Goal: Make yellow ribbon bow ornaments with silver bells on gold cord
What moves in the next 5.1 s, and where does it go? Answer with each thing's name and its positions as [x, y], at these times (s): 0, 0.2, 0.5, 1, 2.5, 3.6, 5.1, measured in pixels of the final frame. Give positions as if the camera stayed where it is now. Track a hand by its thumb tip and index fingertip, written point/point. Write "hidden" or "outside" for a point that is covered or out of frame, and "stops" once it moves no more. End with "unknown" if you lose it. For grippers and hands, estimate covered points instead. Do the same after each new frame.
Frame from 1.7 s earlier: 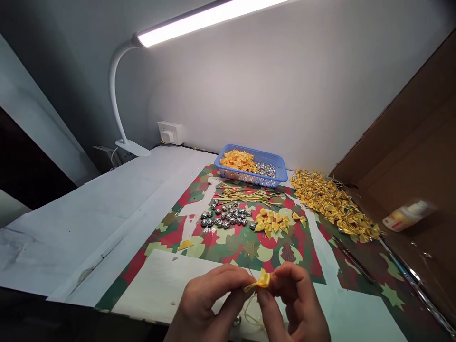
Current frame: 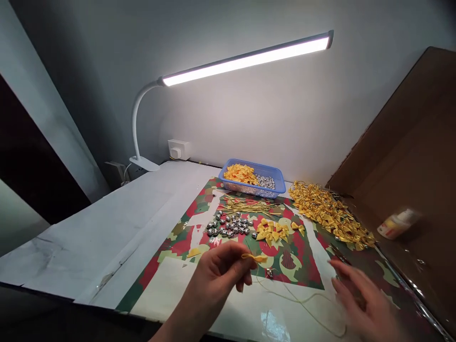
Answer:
yellow ribbon bow: [254, 257] [269, 270] [277, 284] [283, 278] [255, 254] [252, 242] [261, 251]
silver bell: [269, 274] hidden hidden hidden [247, 277] [245, 265] [255, 260]
needle with yellow thread: [303, 302] [295, 295] [287, 271] [278, 243] [265, 211] [274, 196] [282, 205]
left hand: [259, 255]/[254, 263] [271, 268]/[271, 275] [270, 278]/[282, 293] [288, 277]/[282, 288] [259, 246]/[251, 256] [256, 231]/[247, 248] [262, 233]/[260, 248]
right hand: [330, 270]/[323, 260] [298, 258]/[291, 264] [271, 270]/[281, 286] [287, 208]/[289, 218] [274, 187]/[271, 195] [291, 169]/[288, 176] [296, 179]/[296, 188]

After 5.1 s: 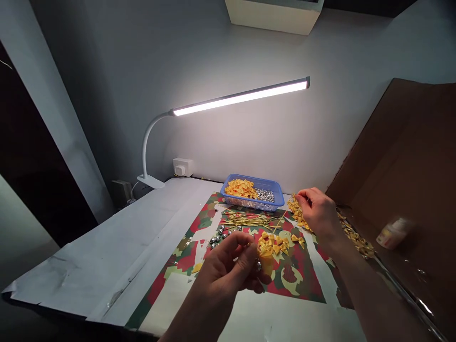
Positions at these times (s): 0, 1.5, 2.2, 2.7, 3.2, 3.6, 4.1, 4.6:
yellow ribbon bow: [262, 260] [262, 265] [257, 270] [259, 273] [259, 273] [254, 276] [254, 281] [257, 285]
silver bell: [258, 268] hidden [257, 284] [260, 284] [259, 287] [251, 288] [250, 294] [252, 298]
needle with yellow thread: [281, 219] [267, 312] hidden hidden hidden [269, 310] [264, 290] [259, 274]
left hand: [263, 244]/[261, 257] [269, 270]/[257, 260] [256, 264]/[263, 274] [266, 283]/[250, 254] unknown
right hand: [293, 195]/[294, 203] [270, 263]/[266, 274] [267, 267]/[263, 287] [269, 274]/[265, 290] [269, 275]/[266, 293] [270, 276]/[265, 276] [264, 256]/[249, 260] [268, 268]/[268, 282]

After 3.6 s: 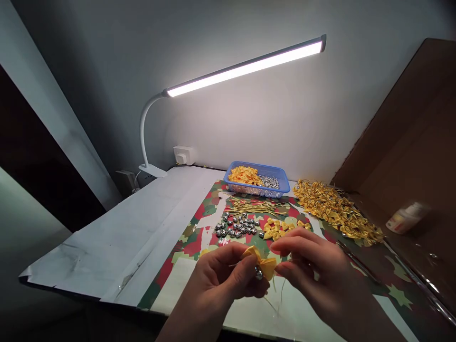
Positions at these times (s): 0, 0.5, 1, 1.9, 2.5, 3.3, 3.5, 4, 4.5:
yellow ribbon bow: [261, 262] [260, 267] [264, 271] [263, 269] [261, 272] [253, 268] [267, 277] [265, 265] [256, 261]
silver bell: [258, 274] [257, 279] [259, 284] [263, 284] [258, 279] hidden hidden hidden hidden
needle with yellow thread: [278, 296] [271, 275] [266, 259] [275, 301] [291, 312] [323, 243] [312, 253] [276, 284] [268, 282]
left hand: [262, 252]/[268, 268] [260, 260]/[263, 262] [264, 257]/[265, 277] [265, 257]/[264, 273] [270, 284]/[267, 271] [260, 269]/[255, 246] [270, 275]/[267, 247] [266, 261]/[269, 262] [259, 253]/[257, 265]
right hand: [277, 262]/[272, 261] [271, 242]/[254, 245] [274, 253]/[275, 267] [266, 266]/[267, 288] [268, 273]/[268, 288] [337, 219]/[334, 212] [290, 266]/[276, 254] [272, 264]/[277, 280] [267, 295]/[264, 296]

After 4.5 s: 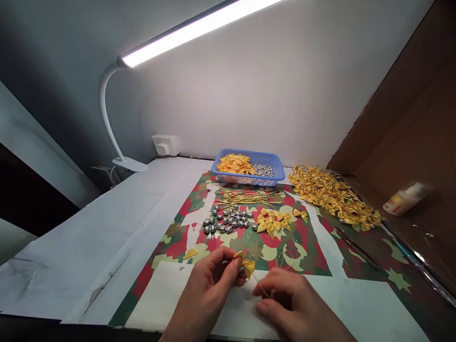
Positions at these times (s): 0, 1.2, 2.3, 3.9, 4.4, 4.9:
yellow ribbon bow: [245, 264] [240, 273] [235, 263] [239, 261] stops
silver bell: hidden [237, 280] [236, 271] hidden hidden hidden
needle with yellow thread: [260, 286] [298, 266] [310, 251] [319, 284] stops
left hand: [249, 255]/[246, 268] [243, 257]/[235, 263] [235, 266]/[235, 255] [236, 260]/[244, 262] [242, 265]/[248, 267] [226, 283]/[244, 271]

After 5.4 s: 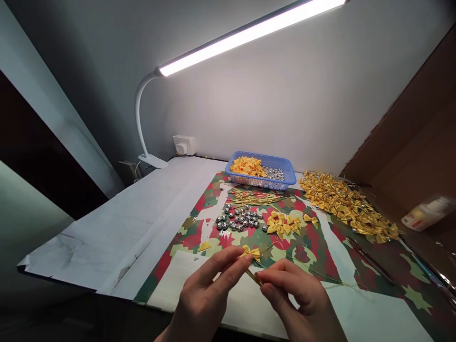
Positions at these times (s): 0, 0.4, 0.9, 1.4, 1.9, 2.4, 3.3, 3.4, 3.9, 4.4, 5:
gold cord piece: [254, 277] [251, 277] [277, 279] [276, 283] [261, 277] [261, 256] [262, 291] [264, 287] [260, 295] [264, 292] [269, 289]
left hand: [235, 272]/[247, 259] [233, 276]/[252, 262] [250, 286]/[261, 274] [256, 286]/[254, 305] [252, 246]/[249, 249] [259, 253]/[267, 271] [268, 292]/[270, 297] [266, 287]/[266, 297] [266, 295]/[269, 306] [265, 295]/[268, 309] [270, 290]/[269, 318]
right hand: [262, 283]/[249, 282] [259, 284]/[245, 290] [273, 262]/[264, 267] [312, 257]/[295, 251] [275, 261]/[266, 246] [279, 262]/[263, 247] [277, 280]/[260, 281] [281, 279]/[264, 278] [278, 290]/[259, 282] [275, 291]/[256, 285] [272, 290]/[266, 295]

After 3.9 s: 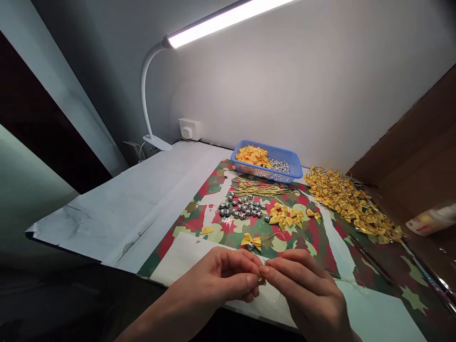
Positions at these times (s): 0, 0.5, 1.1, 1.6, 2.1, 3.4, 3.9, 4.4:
yellow ribbon bow: [251, 241] [251, 241] [251, 241] [251, 241] [251, 241] [267, 241] [272, 252] [281, 261]
gold cord piece: [261, 280] [265, 278] [269, 275] [266, 280] hidden [252, 247] [276, 266] [276, 276]
left hand: [267, 281]/[270, 291] [267, 281]/[269, 294] [271, 277]/[269, 303] [268, 274]/[263, 307] [272, 275]/[275, 291] [250, 252]/[249, 266] [273, 263]/[268, 279] [275, 270]/[276, 288]
right hand: [279, 278]/[261, 268] [276, 278]/[258, 270] [273, 277]/[265, 281] [269, 271]/[271, 288] [270, 268]/[272, 285] [285, 243]/[275, 250] [294, 254]/[280, 263] [299, 260]/[286, 257]

